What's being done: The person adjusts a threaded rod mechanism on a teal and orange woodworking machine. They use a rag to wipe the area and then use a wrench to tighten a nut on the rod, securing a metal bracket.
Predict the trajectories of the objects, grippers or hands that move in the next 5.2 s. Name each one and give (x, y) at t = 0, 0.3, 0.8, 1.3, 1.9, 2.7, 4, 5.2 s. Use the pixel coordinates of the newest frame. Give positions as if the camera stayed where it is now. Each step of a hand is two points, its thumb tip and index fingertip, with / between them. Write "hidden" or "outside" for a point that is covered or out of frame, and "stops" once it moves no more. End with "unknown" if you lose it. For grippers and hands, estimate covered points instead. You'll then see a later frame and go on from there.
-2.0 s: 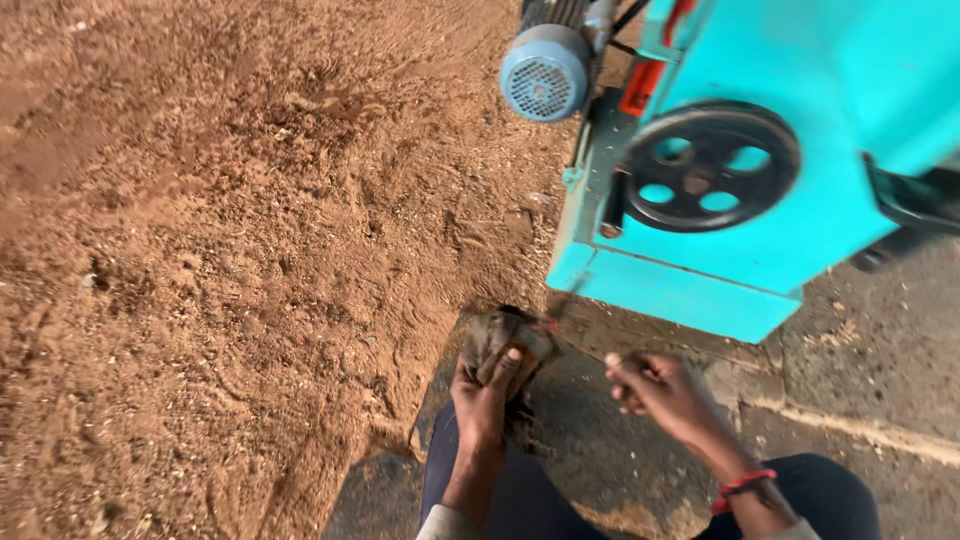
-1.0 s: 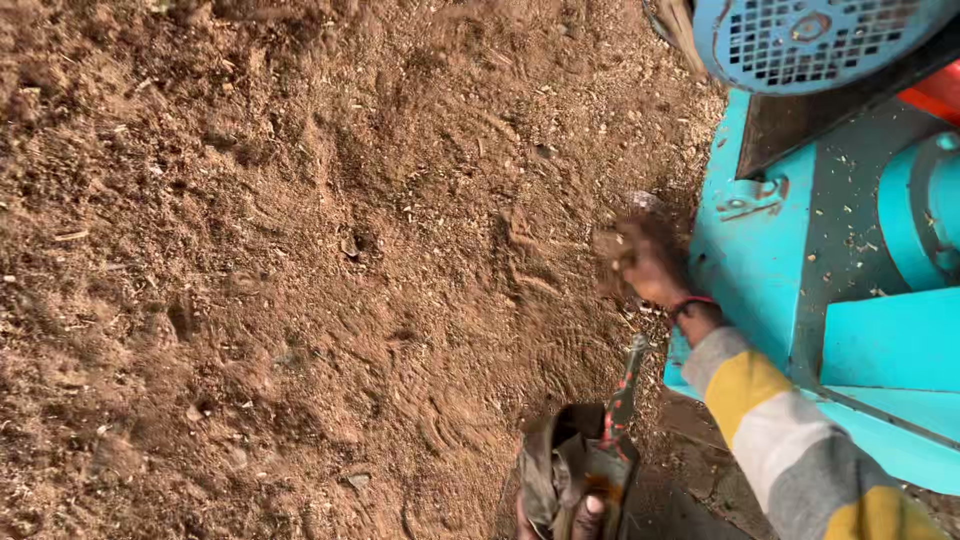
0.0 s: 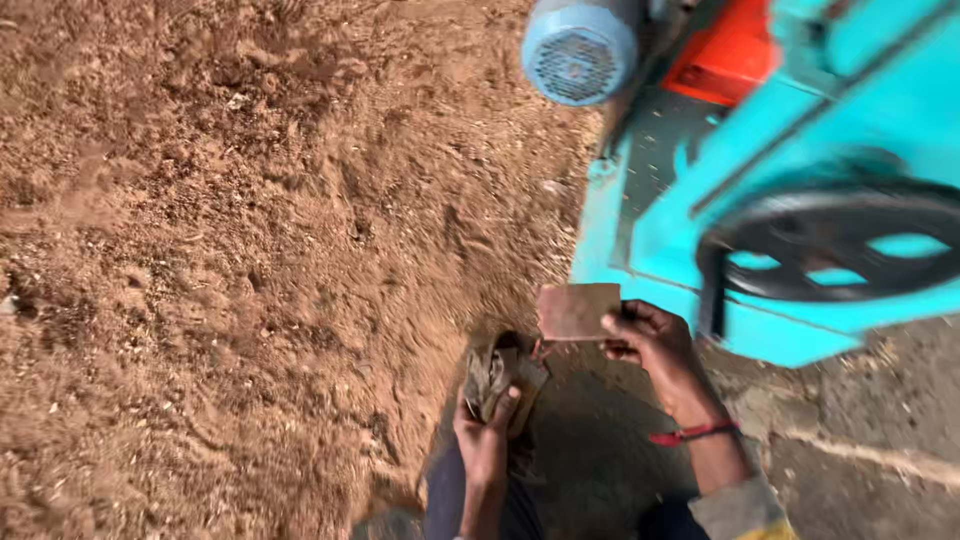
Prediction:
dirty rag bundled with a paintbrush: (502, 378) (581, 402) (695, 455) (573, 413) (538, 397) (533, 404) (517, 389) (757, 180)
brown sandpaper piece: (578, 312) (674, 394) (746, 424) (775, 439) (631, 376) hidden (615, 374) (615, 374)
thin wood splinter: hidden hidden hidden hidden hidden hidden (634, 434) outside
left hand: (513, 393)/(491, 371) (587, 411)/(567, 377) (712, 454)/(672, 414) (577, 419)/(550, 395) (541, 395)/(518, 378) (541, 416)/(523, 403) (534, 400)/(510, 380) (742, 196)/(738, 161)
right hand: (610, 322)/(608, 317) (687, 396)/(700, 382) (757, 428)/(780, 435) (735, 415)/(733, 396) (650, 365)/(656, 376) (564, 269)/(569, 266) (661, 424)/(653, 397) outside

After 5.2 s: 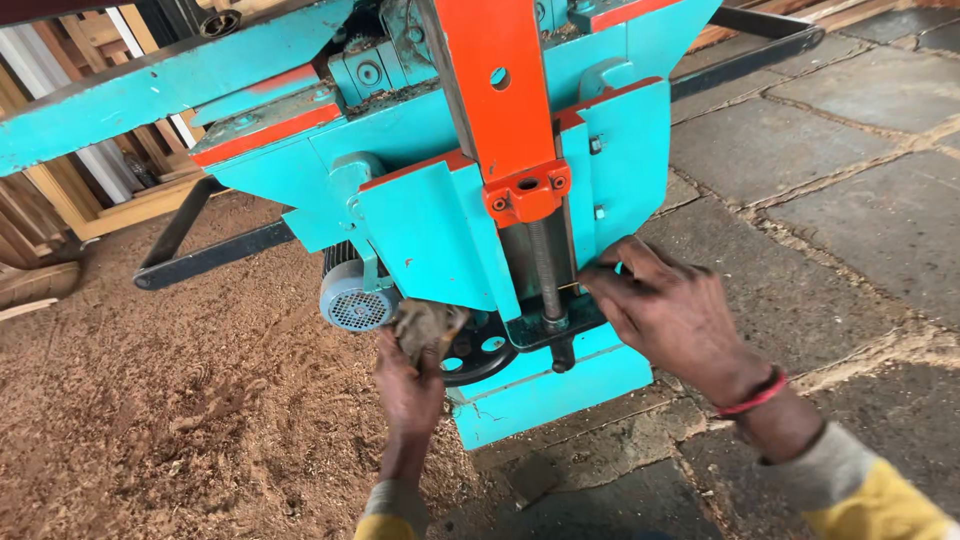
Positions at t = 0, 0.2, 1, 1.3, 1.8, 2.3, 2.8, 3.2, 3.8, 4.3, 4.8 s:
dirty rag bundled with a paintbrush: (427, 327) (439, 331) (471, 323) (469, 323) (471, 323) (476, 320) (473, 320) (475, 319) stops
thin wood splinter: (570, 285) (565, 288) (552, 295) (554, 294) (547, 292) (555, 290) (521, 333) (520, 328) (541, 300) (547, 286) (544, 311)
left hand: (426, 339)/(407, 325) (434, 357)/(407, 328) (445, 361)/(423, 321) (446, 358)/(429, 325) (448, 358)/(429, 328) (441, 362)/(424, 328) (441, 362)/(419, 325) (441, 362)/(422, 328) (437, 357)/(420, 324) (433, 357)/(417, 329) (431, 360)/(415, 332)
right hand: (606, 297)/(588, 281) (602, 311)/(582, 290) (607, 297)/(571, 292) (624, 297)/(565, 291) (622, 289)/(566, 290) (618, 314)/(584, 294) (545, 359)/(541, 340) (538, 343)/(538, 329) (572, 308)/(581, 300) (577, 293)/(571, 283) (574, 302)/(564, 292)

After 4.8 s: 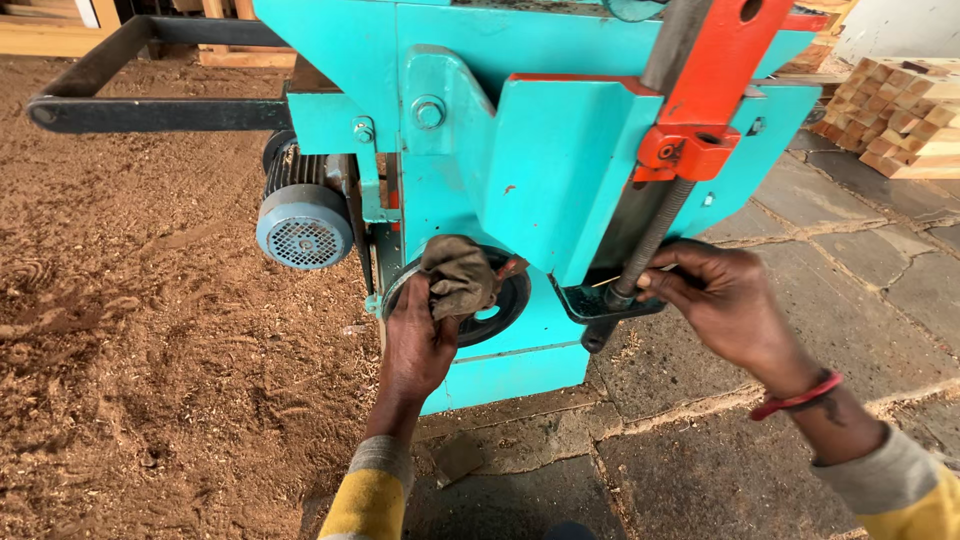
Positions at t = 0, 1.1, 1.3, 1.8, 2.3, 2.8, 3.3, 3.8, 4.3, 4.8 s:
dirty rag bundled with a paintbrush: (461, 276) (502, 489) stops
thin wood splinter: (606, 282) (618, 299) (622, 301) hidden hidden hidden hidden hidden hidden hidden
left hand: (446, 311)/(439, 277) (568, 362)/(554, 329) (620, 315)/(615, 304) (582, 251)/(588, 233) (573, 278)/(575, 268) (562, 280)/(570, 275) (572, 277)/(579, 276) (590, 282)/(590, 265) (623, 254)/(617, 238) (616, 272)/(603, 271)
right hand: (642, 279)/(633, 268) (648, 307)/(647, 289) (644, 303)/(639, 287) (671, 266)/(660, 251) (678, 278)/(657, 272) (643, 308)/(628, 275) (620, 311)/(601, 296) (625, 307)/(597, 284) (689, 286)/(675, 268) (676, 290)/(670, 266)

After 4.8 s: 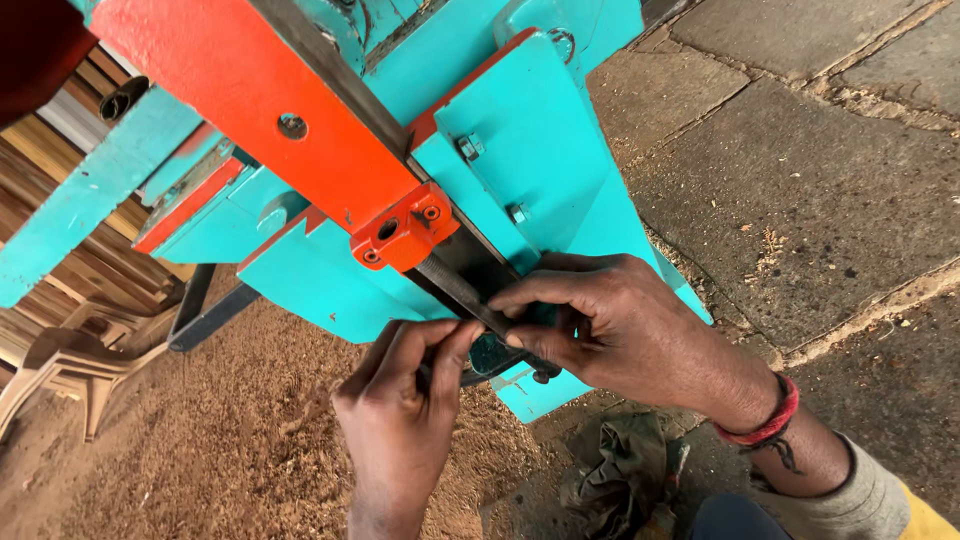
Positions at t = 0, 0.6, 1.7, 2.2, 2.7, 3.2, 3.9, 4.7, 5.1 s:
left hand: (462, 332)/(453, 335) (466, 330)/(469, 318) (472, 306)/(463, 312) (458, 320)/(444, 322) (472, 299)/(461, 293) (471, 286)/(465, 278) (460, 306)/(451, 298) (433, 364)/(427, 351) (498, 348)/(512, 357)
right hand: (515, 338)/(498, 313) (535, 323)/(527, 309) (517, 316)/(497, 320) (546, 263)/(547, 248) (510, 245)/(522, 230) (522, 238)/(534, 228) (537, 232)/(538, 232) (534, 247)/(535, 238) (536, 362)/(524, 342)

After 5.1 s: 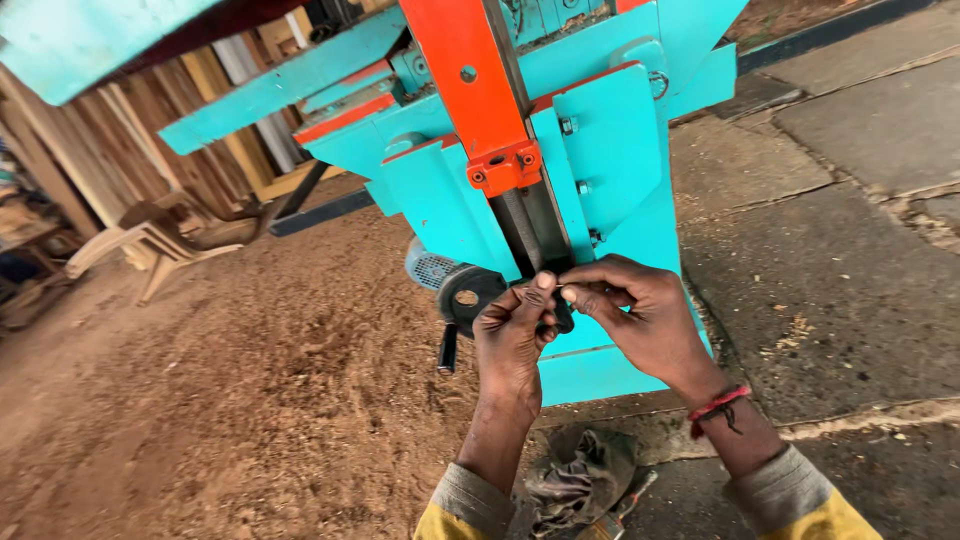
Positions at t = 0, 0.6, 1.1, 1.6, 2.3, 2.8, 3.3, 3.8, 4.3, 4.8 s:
left hand: (542, 282)/(549, 294) (448, 267)/(457, 277) (444, 272)/(458, 258) (446, 275)/(461, 255) (450, 278)/(463, 261) (451, 271)/(454, 268) (448, 271)/(459, 258) (444, 270)/(447, 276) stops
right hand: (568, 296)/(564, 280) (554, 260)/(562, 258) (555, 263)/(568, 262) (557, 264)/(566, 270) (555, 264)/(563, 269) (582, 265)/(566, 252) (565, 263)/(558, 258) (567, 270)/(561, 264) (555, 280)/(557, 271) (568, 282)/(560, 271)

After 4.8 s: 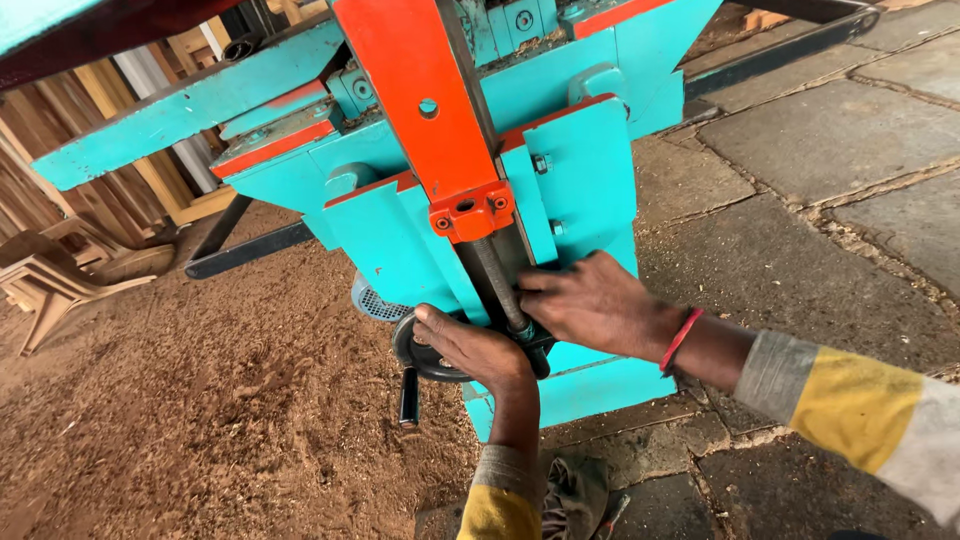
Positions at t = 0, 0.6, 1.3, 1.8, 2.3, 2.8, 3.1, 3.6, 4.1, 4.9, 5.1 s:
left hand: (418, 314)/(417, 322) (414, 319)/(416, 321) (409, 324)/(411, 326) (410, 327)/(410, 313) (409, 321)/(406, 313) (413, 322)/(425, 298) (413, 321)/(427, 297) (404, 319)/(418, 286) (526, 353)/(461, 319) (544, 355)/(473, 330) (531, 347)/(460, 322)
right hand: (550, 319)/(540, 308) (549, 316)/(549, 313) (539, 311)/(533, 316) (534, 319)/(539, 320) (535, 312)/(543, 318) (530, 313)/(532, 317) (539, 310)/(545, 318) (558, 315)/(533, 304) (523, 249)/(513, 253) (572, 259)/(556, 258) (538, 245)/(522, 250)

